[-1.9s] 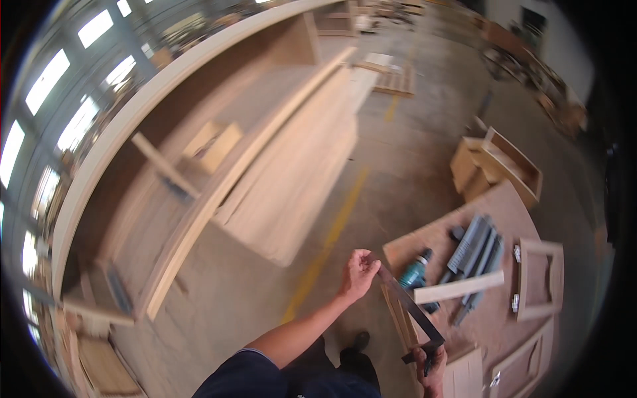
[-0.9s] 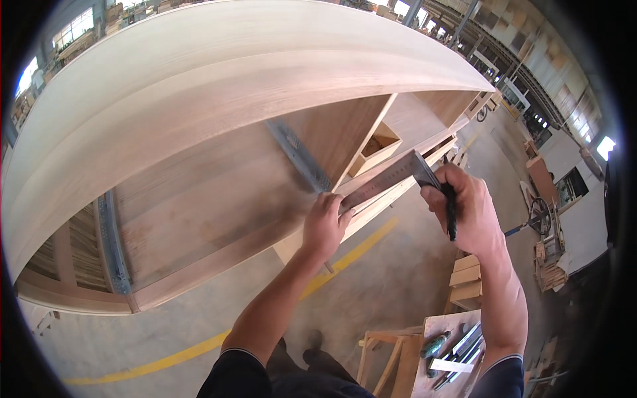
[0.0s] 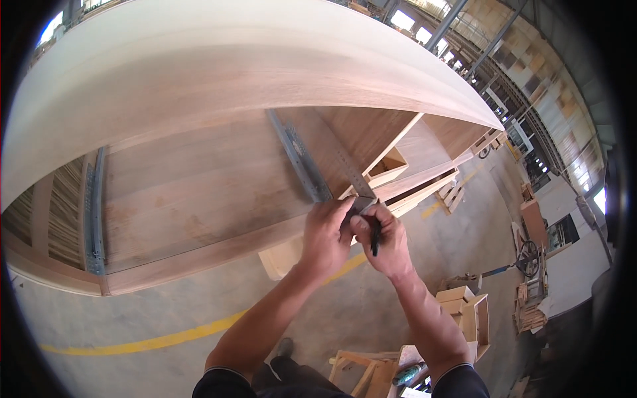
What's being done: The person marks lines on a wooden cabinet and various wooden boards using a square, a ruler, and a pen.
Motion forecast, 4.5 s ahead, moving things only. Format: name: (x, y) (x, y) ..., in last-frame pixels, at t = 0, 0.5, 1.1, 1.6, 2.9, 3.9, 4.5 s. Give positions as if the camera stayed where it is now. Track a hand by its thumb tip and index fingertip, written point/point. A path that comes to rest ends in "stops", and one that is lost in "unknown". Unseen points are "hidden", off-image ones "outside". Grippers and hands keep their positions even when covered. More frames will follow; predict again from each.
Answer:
metal try square: (355, 179) (352, 159) (351, 156) (351, 154) (350, 145) (346, 155) (393, 167)
black pen: (374, 237) (371, 215) (373, 214) (373, 214) (377, 208) (367, 210) (463, 191)
left hand: (352, 222)/(353, 196) (352, 204)/(352, 178) (353, 206)/(354, 177) (353, 205)/(354, 177) (358, 201)/(354, 172) (349, 202)/(347, 177) (316, 200)/(308, 176)
right hand: (356, 221)/(355, 217) (361, 196)/(367, 200) (360, 200)/(363, 195) (362, 197)/(366, 198) (368, 191)/(369, 196) (355, 195)/(359, 196) (453, 166)/(449, 168)

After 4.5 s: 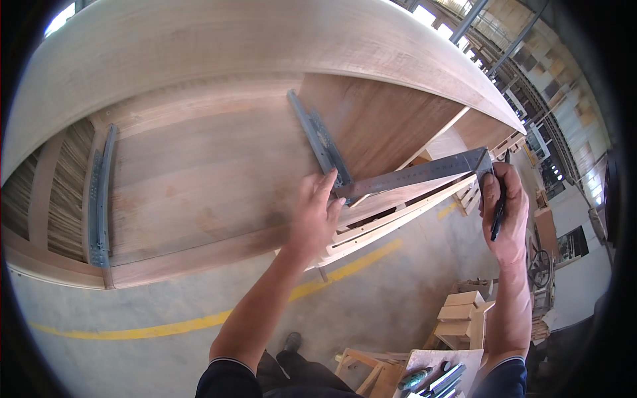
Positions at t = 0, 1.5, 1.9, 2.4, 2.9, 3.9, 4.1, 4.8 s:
metal try square: (428, 171) (420, 164) (404, 178) (191, 161) (56, 225) (41, 227) (43, 225) (37, 223)
black pen: (499, 204) (471, 183) (491, 183) (211, 258) (116, 283) stops
left hand: (341, 199)/(335, 173) (363, 213)/(359, 207) (350, 229)/(342, 219) (203, 265)/(187, 249) (137, 304)/(109, 301) (130, 293)/(114, 288) (131, 292)/(108, 284) (110, 306)/(82, 297)
right hand: (491, 176)/(486, 177) (465, 155)/(468, 153) (463, 166)/(459, 160) (184, 258)/(190, 249) (98, 268)/(109, 262) (98, 271)/(104, 267) stops

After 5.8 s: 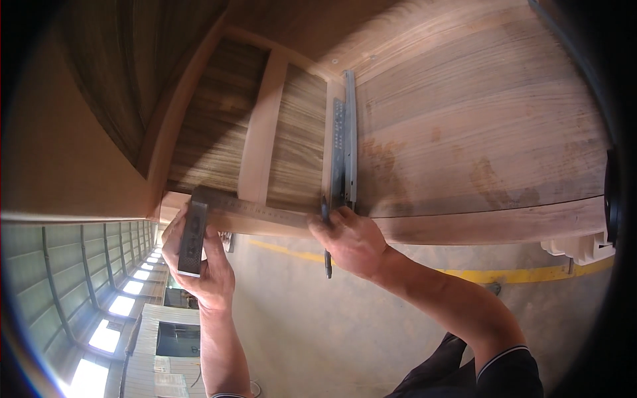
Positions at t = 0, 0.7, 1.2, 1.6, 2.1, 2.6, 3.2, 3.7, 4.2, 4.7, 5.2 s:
black pen: (326, 239) (332, 241) (335, 237) (346, 227) (385, 185) (377, 184) (383, 195) (380, 195) (376, 196) (337, 209) (317, 212)
left hand: (209, 229)/(185, 219) (206, 229)/(182, 223) (205, 243)/(179, 225) (199, 242)/(178, 221) (206, 247)/(181, 228) (203, 250)/(182, 232) (199, 248)/(174, 231) (203, 248)/(176, 230) (203, 248)/(176, 230) (203, 252)/(179, 235) (204, 252)/(183, 237)
right hand: (329, 233)/(315, 219) (328, 233)/(321, 221) (332, 233)/(323, 220) (329, 221)/(330, 201) (352, 166)/(349, 171) (343, 168)/(340, 174) (352, 171)/(346, 181) (350, 174)/(344, 184) (347, 175)/(342, 186) (293, 202)/(292, 203) (280, 209)/(275, 207)

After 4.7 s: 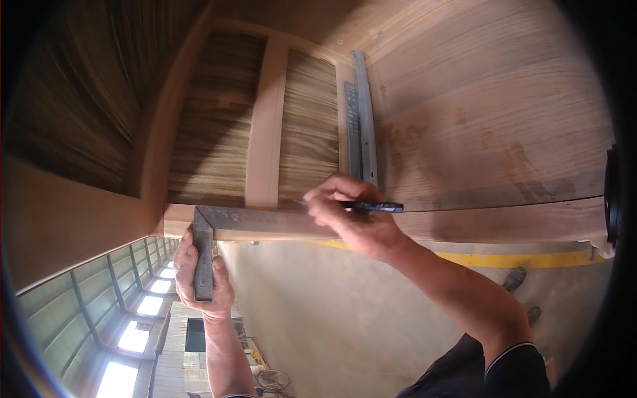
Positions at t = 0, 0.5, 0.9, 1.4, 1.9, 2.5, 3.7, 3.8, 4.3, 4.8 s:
metal try square: (249, 220) (247, 221) (246, 220) (246, 220) (249, 224) (291, 233) (290, 188) (293, 187) (290, 187) (289, 181)
black pen: (358, 206) (336, 210) (331, 210) (331, 211) (357, 206) (342, 217) (349, 187) (352, 185) (353, 192) (366, 184)
left hand: (215, 261)/(189, 246) (217, 261)/(192, 248) (217, 261)/(192, 247) (218, 263)/(193, 246) (222, 265)/(193, 253) (278, 293)/(273, 275) (309, 226)/(309, 232) (313, 227)/(308, 230) (311, 228)/(294, 224) (308, 227)/(292, 223)
right hand: (308, 202)/(308, 201) (294, 210)/(289, 207) (294, 212)/(290, 210) (304, 208)/(305, 220) (308, 192)/(304, 188) (327, 219)/(314, 200) (297, 172)/(294, 165) (298, 169)/(296, 167) (301, 175)/(298, 173) (312, 169)/(308, 166)

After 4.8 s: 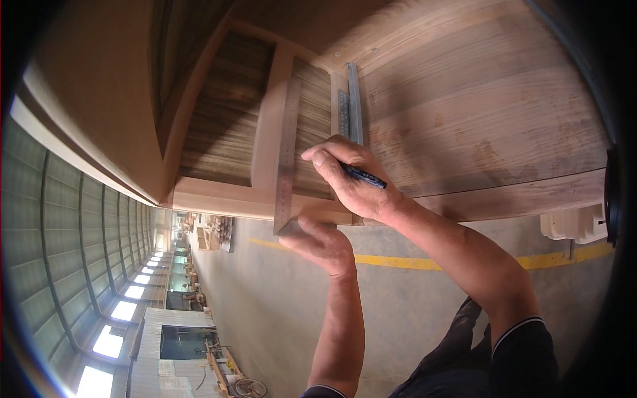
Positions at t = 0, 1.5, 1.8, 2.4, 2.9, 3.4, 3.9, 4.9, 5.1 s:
metal try square: (286, 174) (286, 175) (290, 175) (292, 181) (295, 184) (296, 184) (297, 172) hidden hidden
black pen: (358, 173) (351, 176) (337, 116) hidden hidden (333, 142) (338, 218) hidden hidden
left hand: (302, 216)/(286, 214) (300, 221)/(289, 216) (305, 217)/(290, 216) (305, 217)/(297, 223) (308, 218)/(298, 222) (309, 217)/(300, 219) (334, 209)/(312, 216) unknown
right hand: (315, 157)/(309, 157) (311, 162)/(309, 159) (302, 114)/(303, 109) (293, 83)/(292, 84) (299, 78)/(295, 81) (297, 146)/(294, 145) (299, 220)/(298, 212) unknown

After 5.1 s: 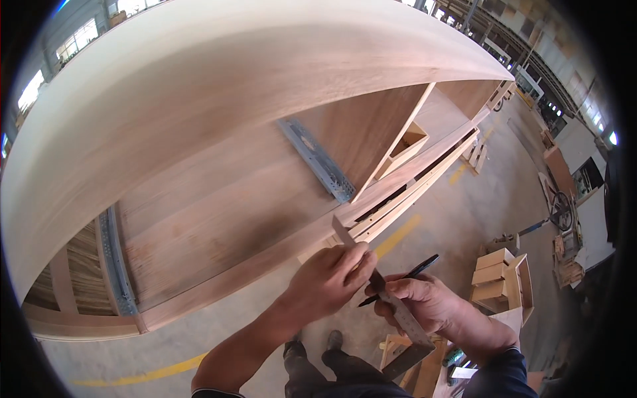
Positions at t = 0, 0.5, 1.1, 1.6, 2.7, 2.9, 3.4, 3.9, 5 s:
metal try square: (393, 301) (364, 143) (375, 122) (377, 118) (391, 124) (391, 126) (391, 127) (391, 128) (396, 117)
black pen: (403, 278) (432, 263) (435, 265) (443, 255) (420, 149) (415, 147) (412, 146) (413, 137) (423, 131)
left hand: (359, 275)/(375, 249) (353, 180)/(345, 183) (359, 167)/(350, 167) (359, 168)/(350, 169) (366, 166)/(359, 166) (367, 167)/(360, 168) (368, 167)/(361, 168) (366, 167)/(362, 166) (380, 173)/(365, 163)
right hand: (392, 286)/(372, 288) (419, 256)/(399, 263) (420, 260)/(404, 263) (421, 246)/(402, 250) (402, 157)/(396, 153) (393, 153)/(390, 152) (391, 150)/(388, 148) (394, 146)/(389, 139) (397, 148)/(395, 141)

